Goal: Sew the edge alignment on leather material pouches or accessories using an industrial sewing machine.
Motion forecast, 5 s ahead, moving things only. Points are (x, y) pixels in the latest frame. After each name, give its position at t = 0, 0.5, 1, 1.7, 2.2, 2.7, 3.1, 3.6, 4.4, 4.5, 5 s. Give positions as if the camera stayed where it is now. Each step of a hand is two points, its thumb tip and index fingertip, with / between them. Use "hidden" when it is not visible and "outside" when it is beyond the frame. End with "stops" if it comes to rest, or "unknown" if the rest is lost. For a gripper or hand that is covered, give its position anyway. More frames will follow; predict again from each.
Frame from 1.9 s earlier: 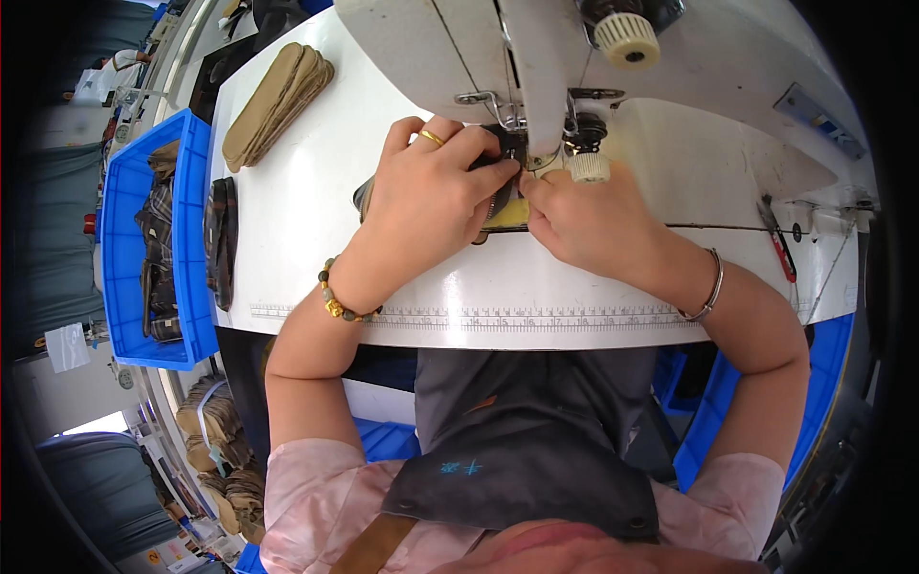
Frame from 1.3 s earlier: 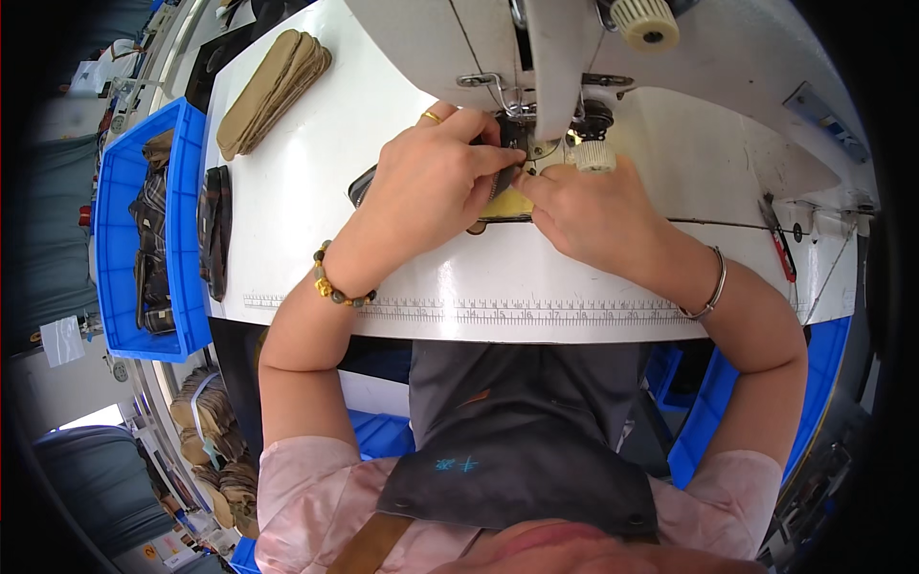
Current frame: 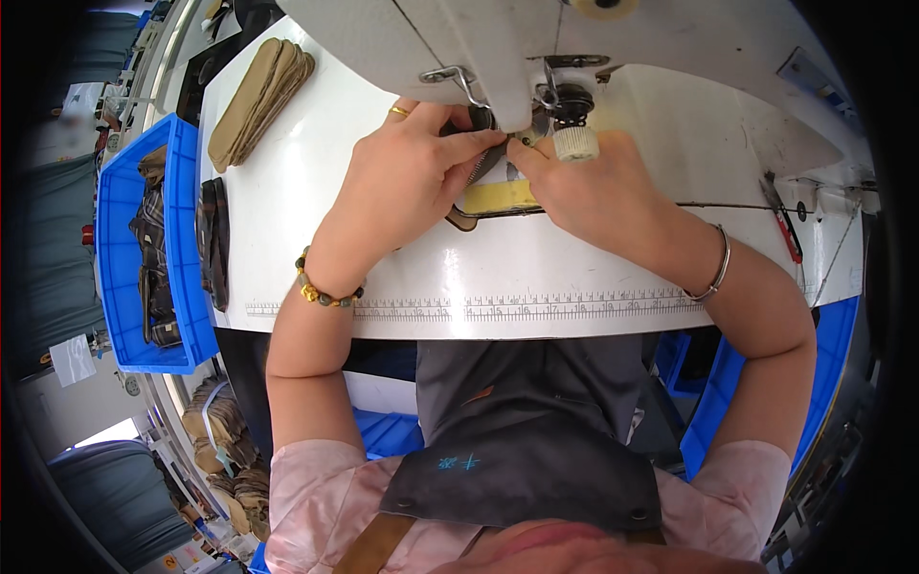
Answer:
zippered pouch with tan lining: (471, 169) (459, 195) (435, 209) (458, 218) (466, 213) (477, 229) (481, 230) (480, 225) (497, 215) (506, 217) (491, 180)
left hand: (469, 161)/(486, 135) (476, 168)/(491, 135) (448, 158)/(471, 138) (472, 173)/(500, 150) (462, 144)/(493, 126) (472, 177)/(497, 147) (476, 176)/(495, 149) (478, 174)/(495, 146) (482, 178)/(508, 151) (487, 191)/(512, 163) (484, 245)/(509, 215)
right hand: (544, 175)/(539, 175) (533, 166)/(534, 163) (537, 178)/(536, 169) (511, 217)/(530, 202) (514, 212)/(517, 201) (514, 224)/(519, 215) (518, 222)/(522, 214) (531, 216)/(519, 196) (538, 223)/(537, 207) (540, 251)/(537, 230) (550, 286)/(550, 263)

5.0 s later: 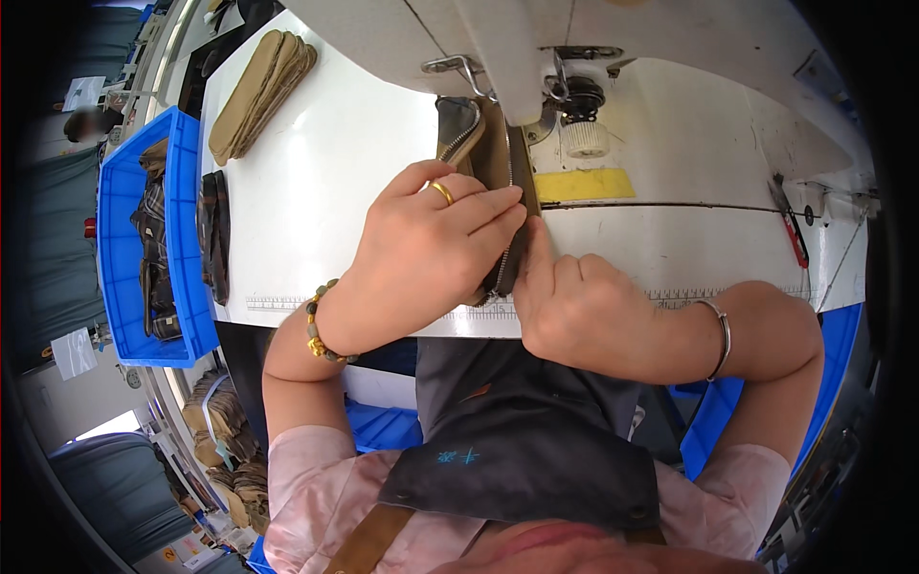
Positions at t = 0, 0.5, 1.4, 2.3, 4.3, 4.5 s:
zippered pouch with tan lining: (495, 175) (499, 174) (497, 154) (465, 136) (483, 119) (488, 133)
left hand: (487, 241)/(513, 211) (496, 231)/(525, 213) (484, 188)/(510, 178) (479, 202)/(525, 155) (500, 147)/(510, 134) (472, 137)/(497, 112)
right hand: (553, 284)/(554, 260) (546, 288)/(545, 253) (537, 254)/(534, 221) (533, 218)/(524, 179) (545, 184)/(541, 166) (548, 185)/(541, 166)

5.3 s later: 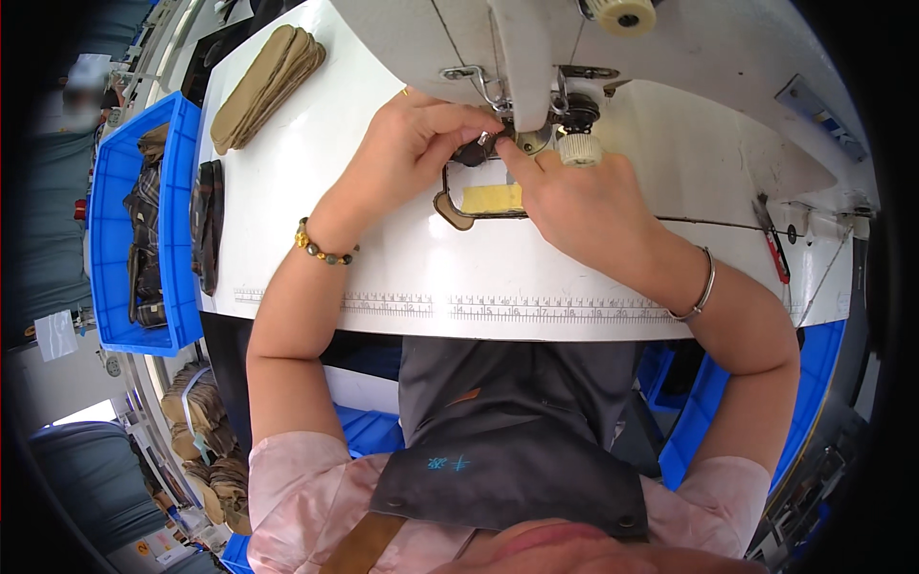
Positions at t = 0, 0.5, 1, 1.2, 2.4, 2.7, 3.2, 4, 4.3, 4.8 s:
zippered pouch with tan lining: (481, 143) (483, 142) (457, 111) (452, 111) (488, 145) (489, 145) (488, 147) (475, 137) (479, 135) (472, 115)
left hand: (467, 143)/(488, 128) (478, 133)/(497, 120) (471, 151)/(498, 134) (478, 168)/(497, 134) (477, 166)/(502, 139) (481, 167)/(503, 136) (481, 168)/(496, 125) (448, 142)/(485, 120) (462, 150)/(496, 129) (463, 154)/(485, 125)
right hand: (539, 185)/(530, 171) (554, 180)/(518, 144) (554, 192)/(513, 151) (555, 194)/(513, 147) (545, 184)/(523, 163) (545, 186)/(534, 179) (547, 188)/(539, 183) (545, 181)/(527, 165) (549, 179)/(515, 148) (537, 145)/(528, 137)

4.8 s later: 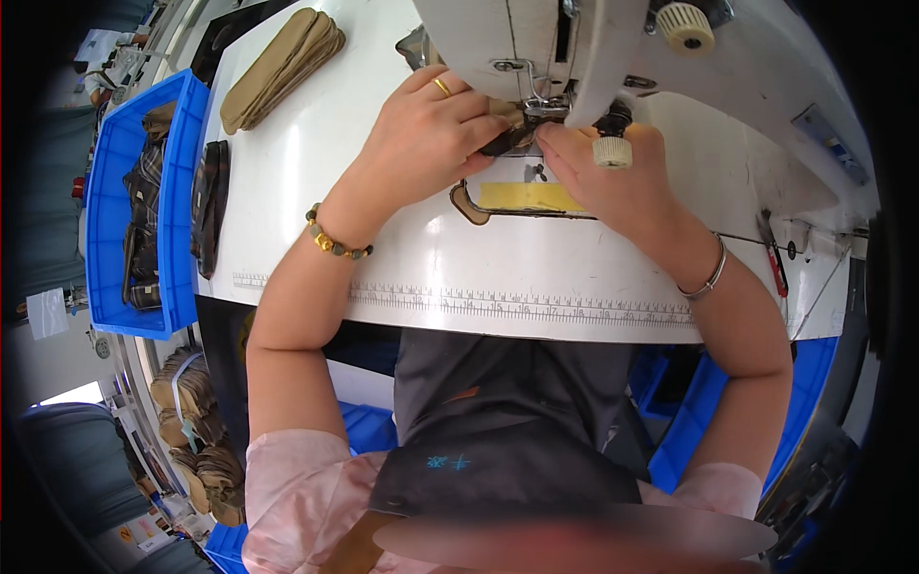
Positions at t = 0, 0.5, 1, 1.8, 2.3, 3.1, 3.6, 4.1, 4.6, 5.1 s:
zippered pouch with tan lining: (491, 112) (461, 86) (455, 86) (456, 89) (446, 83) (437, 86) (439, 83) (430, 94) (433, 103) (424, 106)
left hand: (479, 150)/(504, 123) (488, 150)/(508, 125) (498, 153)/(521, 140) (500, 149)/(520, 137) (490, 142)/(521, 124) (494, 159)/(524, 149) (495, 166)/(514, 152) (495, 167)/(514, 146) stops
right hand: (552, 147)/(545, 138) (556, 146)/(550, 140) (557, 153)/(556, 149) (570, 154)/(557, 131) (541, 147)/(561, 149) (561, 164)/(559, 156) (563, 170)/(564, 165) (562, 172)/(571, 174) (572, 171)/(579, 176) (573, 169)/(578, 172)

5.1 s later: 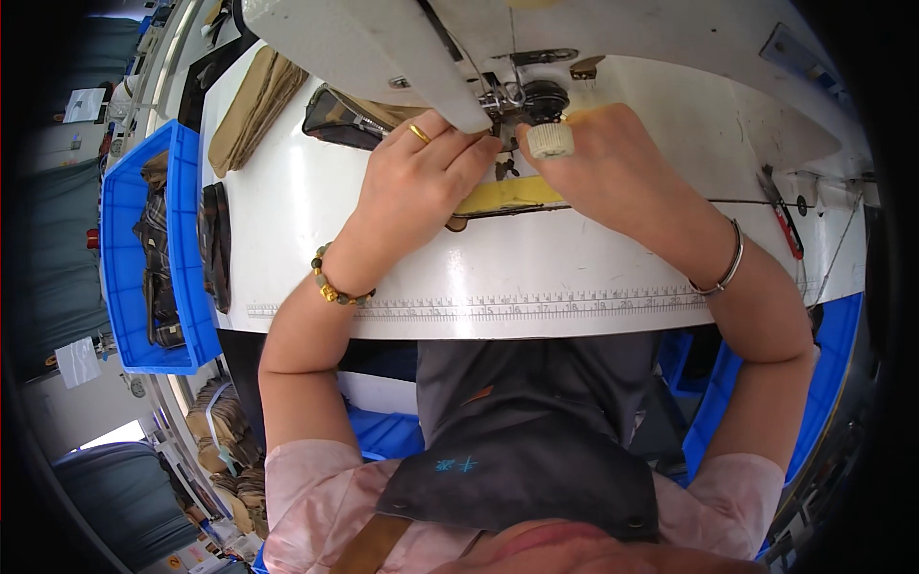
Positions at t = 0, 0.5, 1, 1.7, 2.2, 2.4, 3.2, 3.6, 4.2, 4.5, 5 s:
zippered pouch with tan lining: (388, 122) (384, 128) (382, 119) (385, 134) (390, 142) (396, 154) (398, 140) (356, 184) (492, 286) (800, 335) hidden
left hand: (470, 164)/(484, 141) (450, 158)/(477, 131) (467, 166)/(484, 142) (464, 159)/(482, 128) (467, 148)/(473, 127) (472, 162)/(482, 130) (458, 138)/(483, 117) (413, 212)/(432, 186) (527, 351)/(547, 355) (435, 298)/(436, 299) (271, 153)/(273, 147)
right hand: (551, 157)/(556, 158) (543, 151)/(543, 148) (540, 163)/(545, 164) (547, 160)/(556, 164) (543, 162)/(548, 160) (536, 160)/(540, 157) (535, 158)/(533, 155) (530, 191)/(542, 187) (572, 306)/(568, 270) (822, 403)/(834, 375) (788, 321)/(807, 307)

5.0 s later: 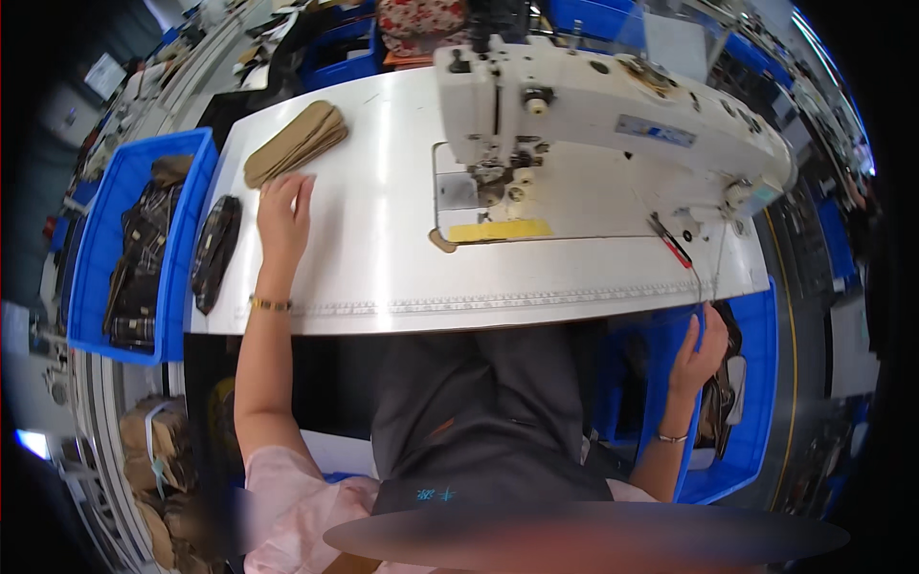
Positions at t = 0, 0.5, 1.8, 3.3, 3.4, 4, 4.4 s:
tan oval fabric panel: (290, 139) (295, 136) (389, 243) stops
dark plaid zippered pouch: (215, 253) (215, 253) (215, 212) (425, 372) (424, 369) (430, 369) (370, 346)
left hand: (309, 181)/(309, 179) (307, 141)/(300, 143) (184, 220)/(184, 216) (410, 336)/(413, 352) (407, 331)/(412, 348) (424, 352)/(433, 358) (363, 309)/(366, 320)
right hand: (694, 318)/(707, 303) (524, 269)/(528, 247) (446, 308)/(451, 252) (449, 369)/(452, 367) (450, 370)/(453, 366) (439, 370)/(443, 366) (440, 328)/(439, 311)

